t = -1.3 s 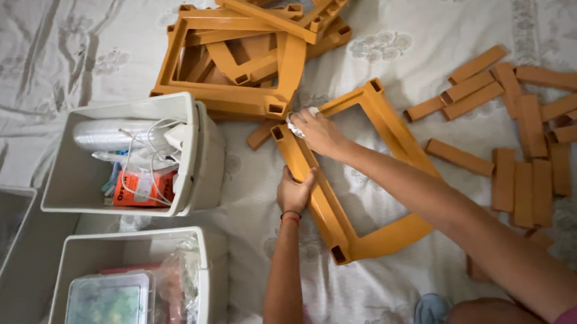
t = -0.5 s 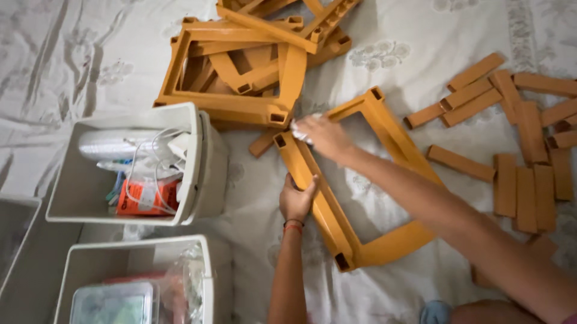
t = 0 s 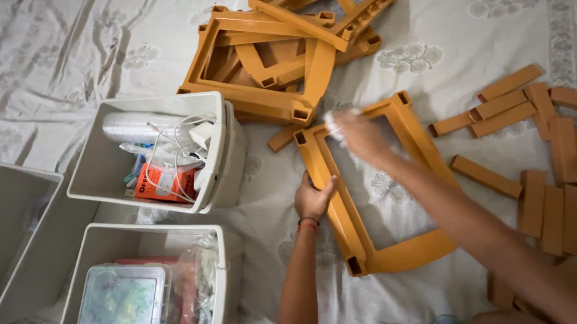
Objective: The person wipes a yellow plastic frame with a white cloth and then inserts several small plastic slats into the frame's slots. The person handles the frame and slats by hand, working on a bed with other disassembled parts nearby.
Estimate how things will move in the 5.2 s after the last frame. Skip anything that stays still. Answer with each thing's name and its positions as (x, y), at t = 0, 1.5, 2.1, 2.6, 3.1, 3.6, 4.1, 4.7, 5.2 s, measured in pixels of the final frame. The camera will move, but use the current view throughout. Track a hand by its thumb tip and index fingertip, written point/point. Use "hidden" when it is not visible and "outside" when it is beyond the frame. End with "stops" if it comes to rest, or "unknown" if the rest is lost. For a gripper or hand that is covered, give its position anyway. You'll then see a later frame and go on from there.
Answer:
white cloth: (335, 125) (382, 123) (384, 111) (425, 167) (388, 111) (421, 162) (402, 125) (395, 114) (433, 179)
right hand: (345, 130)/(333, 117) (395, 131)/(382, 111) (378, 127)/(391, 100) (415, 185)/(427, 157) (380, 119)/(389, 96) (412, 180)/(418, 153) (393, 141)/(399, 116) (385, 132)/(391, 106) (421, 195)/(426, 166)

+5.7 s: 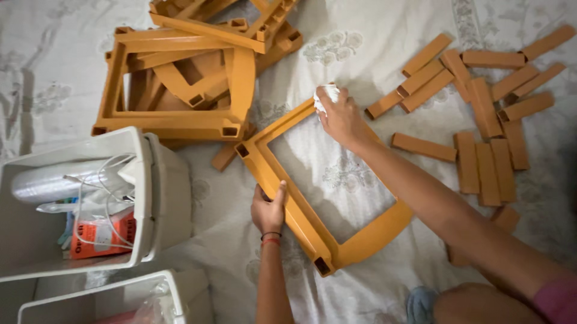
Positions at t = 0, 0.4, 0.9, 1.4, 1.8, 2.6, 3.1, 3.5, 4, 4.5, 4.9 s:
yellow plastic frame: (326, 181) (333, 179) (332, 172) (359, 134) (352, 111) (348, 110) (348, 112) (356, 110) (352, 109) (352, 108) (358, 112)
white cloth: (325, 97) (374, 152) (380, 151) (413, 113) (401, 108) (374, 159) (323, 150) (302, 84) (312, 157) (280, 93) (320, 172)
left hand: (283, 182)/(273, 182) (286, 182)/(274, 181) (281, 185)/(275, 185) (277, 187)/(275, 192) (294, 189)/(278, 187) (321, 173)/(316, 169) (314, 176)/(310, 173) (321, 177)/(314, 171) (318, 177)/(314, 168) (314, 177)/(313, 171) (322, 178)/(319, 174)
right hand: (323, 115)/(320, 89) (370, 172)/(364, 145) (376, 170)/(373, 136) (405, 132)/(411, 98) (389, 117)/(401, 90) (372, 170)/(371, 151) (325, 153)/(323, 127) (302, 88)/(298, 67) (319, 176)/(302, 159) (275, 99)/(274, 91) (318, 177)/(310, 170)

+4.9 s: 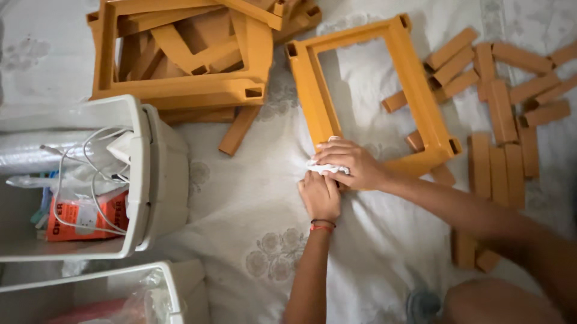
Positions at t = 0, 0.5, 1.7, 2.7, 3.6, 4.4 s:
white cloth: (328, 166) (290, 70) (289, 86) (383, 38) (384, 35) (401, 83)
right hand: (326, 171)/(318, 163) (292, 70)/(283, 51) (297, 93)/(282, 75) (376, 46)/(397, 23) (369, 51)/(397, 23) (395, 102)/(413, 68)

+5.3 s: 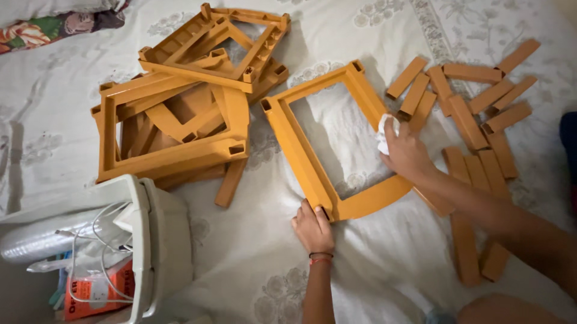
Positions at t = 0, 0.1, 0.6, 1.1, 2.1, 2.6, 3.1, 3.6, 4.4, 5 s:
yellow plastic frame: (343, 142) (343, 142) (342, 142) (339, 138) (341, 142) (340, 142) (343, 137) (341, 139) (343, 141) (363, 119)
white cloth: (386, 133) (377, 122) (356, 95) (374, 117) (380, 129) (353, 91) (352, 196) (299, 148) (364, 190) (426, 210)
left hand: (318, 209)/(313, 202) (318, 209)/(313, 201) (316, 207)/(310, 198) (317, 207)/(311, 199) (317, 207)/(312, 200) (317, 209)/(311, 199) (321, 206)/(314, 197) (318, 209)/(311, 200) (314, 210)/(309, 199) (334, 210)/(310, 190)
right hand: (383, 152)/(389, 119) (374, 138)/(382, 107) (355, 111)/(361, 81) (372, 139)/(373, 106) (380, 148)/(373, 119) (354, 108)/(348, 83) (352, 204)/(345, 183) (296, 145)/(298, 121) (374, 174)/(366, 172) (424, 178)/(423, 169)

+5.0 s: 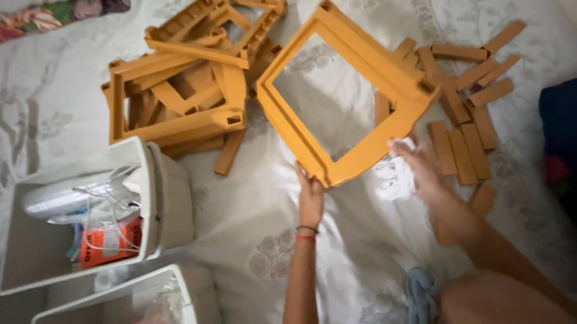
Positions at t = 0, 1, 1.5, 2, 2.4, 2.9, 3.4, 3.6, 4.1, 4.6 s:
yellow plastic frame: (341, 95) (324, 172) (333, 170) (330, 168) (329, 168) (328, 169) (324, 168) (331, 151) (362, 141) (319, 157)
white cloth: (395, 175) (346, 159) (275, 179) (266, 208) (312, 127) (308, 140) (345, 116) (416, 105) (493, 148) (424, 189)
small orange-brown plastic slat: (411, 168) (411, 168) (411, 168) (411, 168) (411, 168) (411, 168) (411, 168) (411, 168) (411, 168) (401, 159)
left hand: (317, 180)/(296, 163) (263, 213)/(264, 209) (268, 212)/(268, 210) (272, 212)/(271, 211) (266, 212)/(268, 213) (264, 213)/(267, 215) (276, 202)/(262, 200) (291, 187)/(274, 174) (376, 202)/(406, 180) (364, 220)/(366, 189)
right hand: (393, 146)/(393, 138) (355, 145)/(347, 144) (281, 182)/(267, 176) (277, 213)/(260, 210) (314, 131)/(309, 115) (321, 143)/(304, 128) (354, 110)/(350, 102) (433, 98)/(422, 93) (514, 138)/(499, 130) (411, 180)/(416, 162)

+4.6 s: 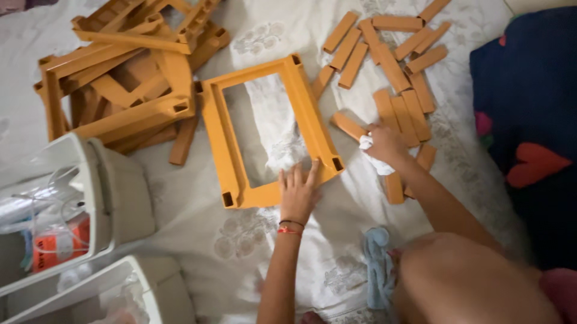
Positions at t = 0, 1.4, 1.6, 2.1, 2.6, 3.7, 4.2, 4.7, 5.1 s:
white cloth: (376, 155) (307, 149) (306, 140) (290, 83) (304, 139) (263, 139) (224, 155) (231, 177) (222, 141)
small orange-brown plastic slat: (353, 129) (357, 105) stops
left hand: (318, 190)/(315, 159) (286, 174)/(273, 171) (280, 172)/(274, 177) (281, 173)/(274, 176) (279, 174)/(274, 178) (291, 177)/(285, 184) stops
right hand: (364, 147)/(367, 130) (304, 147)/(304, 123) (303, 134)/(311, 103) (292, 84)/(296, 56) (304, 138)/(308, 106) (256, 137)/(255, 116) (218, 163)/(209, 153) (251, 192)/(225, 180) (219, 151)/(206, 142)

